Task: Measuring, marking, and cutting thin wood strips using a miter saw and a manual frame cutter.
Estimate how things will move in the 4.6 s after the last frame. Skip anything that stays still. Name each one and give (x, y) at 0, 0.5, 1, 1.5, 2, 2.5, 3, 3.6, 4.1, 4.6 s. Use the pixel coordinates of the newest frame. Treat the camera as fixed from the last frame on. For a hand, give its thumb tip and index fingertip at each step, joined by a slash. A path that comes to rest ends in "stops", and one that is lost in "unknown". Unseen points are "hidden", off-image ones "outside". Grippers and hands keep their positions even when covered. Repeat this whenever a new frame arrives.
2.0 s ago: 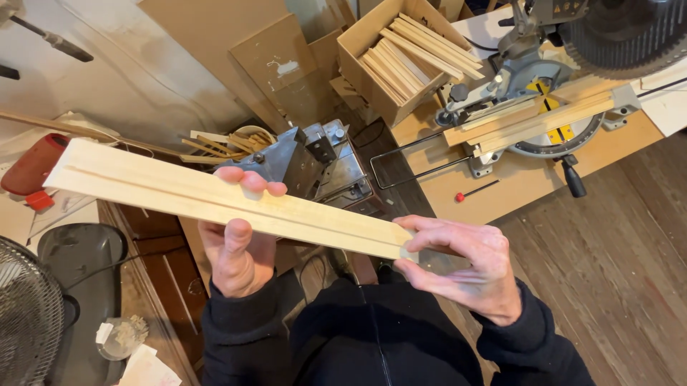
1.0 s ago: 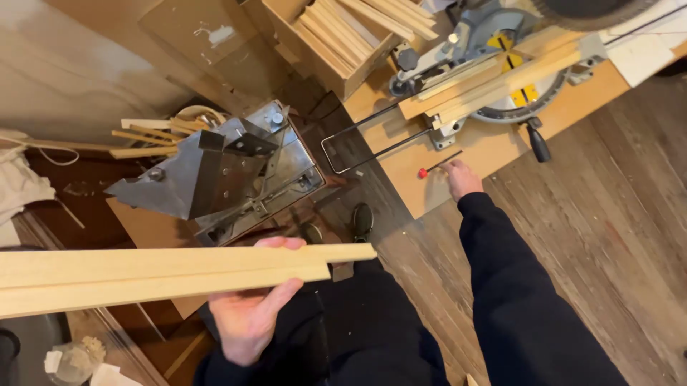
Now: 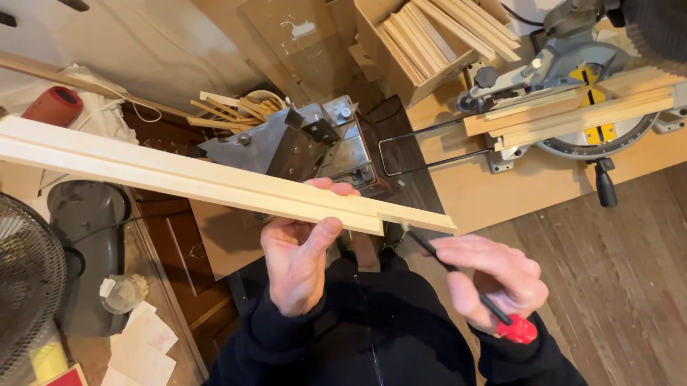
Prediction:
longer thin wood strip: (231, 180) (217, 187) (220, 186) (220, 185) (220, 182) (359, 167) (395, 190) (338, 194) (302, 216) (281, 242)
shorter thin wood strip: (193, 188) (186, 195) (188, 195) (188, 194) (187, 193) (349, 166) (387, 185) (424, 146) (425, 153) (430, 151)
black pencil with red eraser: (472, 287) (435, 307) (435, 304) (439, 300) (532, 336) (448, 245) (448, 234) (453, 176) (482, 189) (494, 192)
left hand: (337, 221)/(327, 183) (335, 233)/(325, 191) (338, 234)/(328, 191) (339, 234)/(329, 192) (342, 229)/(332, 191) (415, 254)/(405, 223) (410, 255)/(412, 227) (388, 237)/(386, 220) (364, 239)/(361, 223) (325, 250)/(320, 234)
right hand: (451, 267)/(452, 249) (423, 274)/(427, 257) (418, 274)/(422, 256) (415, 272)/(418, 253) (480, 274)/(469, 256) (401, 246)/(411, 220) (410, 234)/(413, 218) (441, 179)/(448, 176) (473, 185)/(479, 183) (493, 206)/(491, 192)

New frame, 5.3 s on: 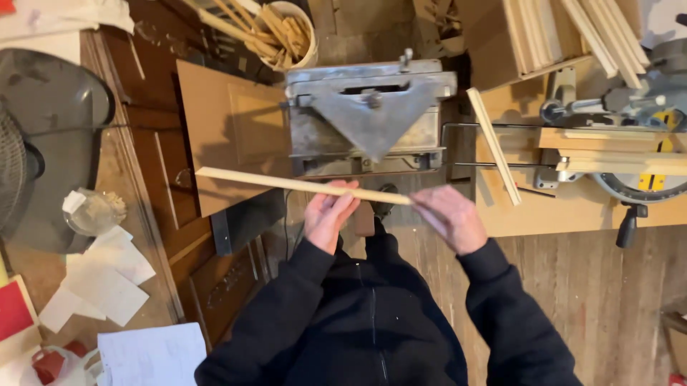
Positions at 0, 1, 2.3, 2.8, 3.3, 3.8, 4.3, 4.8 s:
longer thin wood strip: (306, 187) (275, 187) (291, 159) (291, 162) (291, 156) (288, 149) stops
left hand: (345, 196)/(343, 185) (288, 185)/(301, 162) (322, 153)/(325, 139) (326, 161)/(325, 144) (325, 156)/(325, 139) stops
right hand: (417, 213)/(415, 198) (389, 191)/(387, 179) (430, 168)/(433, 157) (444, 142)/(444, 136) (446, 135)/(438, 138) (408, 145)/(413, 131) (403, 163)/(401, 151) (403, 160)/(403, 151)

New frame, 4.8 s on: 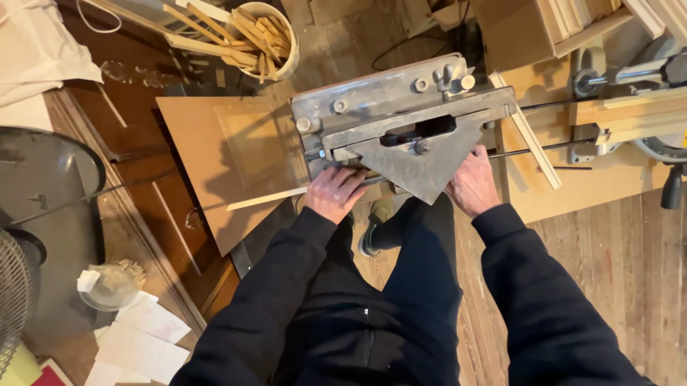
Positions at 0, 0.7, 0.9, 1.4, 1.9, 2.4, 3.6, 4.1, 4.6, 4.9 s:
longer thin wood strip: (319, 188) (317, 187) (315, 189) (317, 187) (322, 198) (319, 194) hidden hidden (292, 218) (317, 250)
small wood offcut: hidden hidden hidden hidden hidden hidden (472, 339) outside hidden hidden
left hand: (364, 187)/(363, 171) (363, 186)/(361, 173) (361, 189)/(359, 174) (357, 192)/(356, 183) (358, 204)/(362, 196) (364, 196)/(363, 182) unknown
right hand: (443, 175)/(442, 167) (441, 173)/(442, 156) (436, 175)/(434, 163) (438, 190)/(441, 186) (432, 194)/(436, 184) (442, 183)/(436, 165) (493, 331)/(486, 330) (652, 349)/(625, 336) (600, 218)/(587, 206) (571, 173)/(550, 165)

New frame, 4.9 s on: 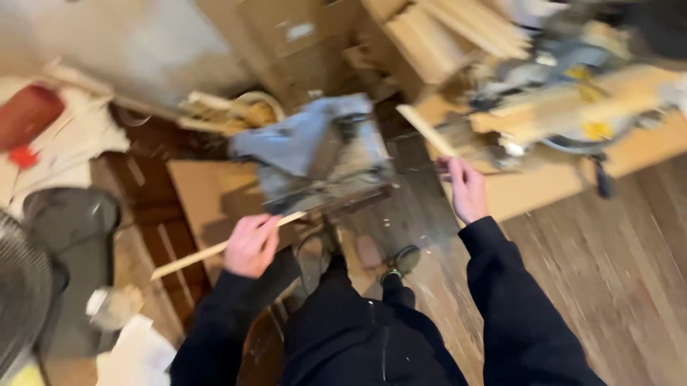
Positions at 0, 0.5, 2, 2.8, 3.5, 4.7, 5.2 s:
longer thin wood strip: (229, 246) (231, 193) (233, 197) (231, 194) (230, 198) stops
left hand: (274, 227)/(274, 216) (277, 196)/(279, 181) (282, 191)/(275, 187) (278, 191)/(273, 183) stops
right hand: (451, 161)/(440, 159) (438, 161)/(424, 158) (382, 137)/(391, 128) (386, 143)/(395, 137) (368, 122)/(369, 121) (390, 132)/(386, 128) (416, 136)/(401, 130)

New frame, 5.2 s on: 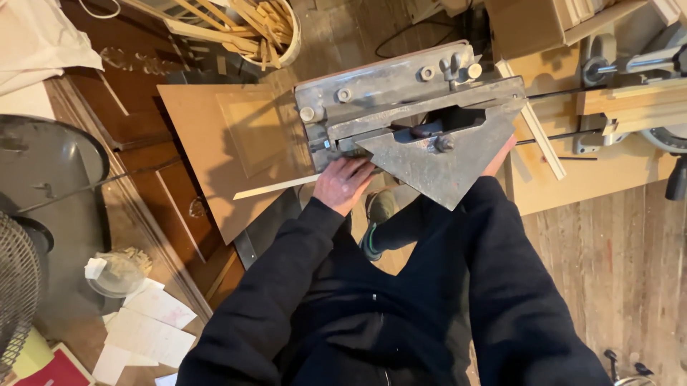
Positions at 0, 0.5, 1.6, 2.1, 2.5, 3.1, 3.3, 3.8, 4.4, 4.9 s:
right hand: (509, 128)/(492, 116) (509, 131)/(490, 118) (490, 120)/(475, 126) (503, 125)/(487, 122) (483, 117)/(475, 121) (488, 115)/(476, 116) (486, 113)/(475, 117) (485, 114)/(481, 117) (503, 120)/(482, 111) (492, 115)/(475, 116)

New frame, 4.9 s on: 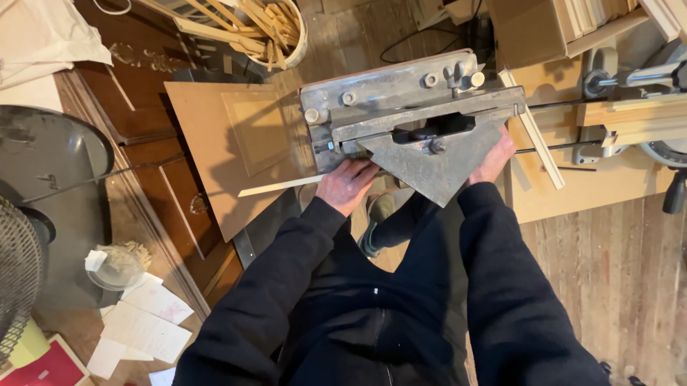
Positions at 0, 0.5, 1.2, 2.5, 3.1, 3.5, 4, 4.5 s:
right hand: (500, 124)/(483, 125) (492, 125)/(480, 132) (512, 132)/(495, 119) (506, 124)/(486, 117) (508, 127)/(490, 115) (509, 127)/(494, 116) (505, 122)/(484, 117) (502, 121)/(484, 116)

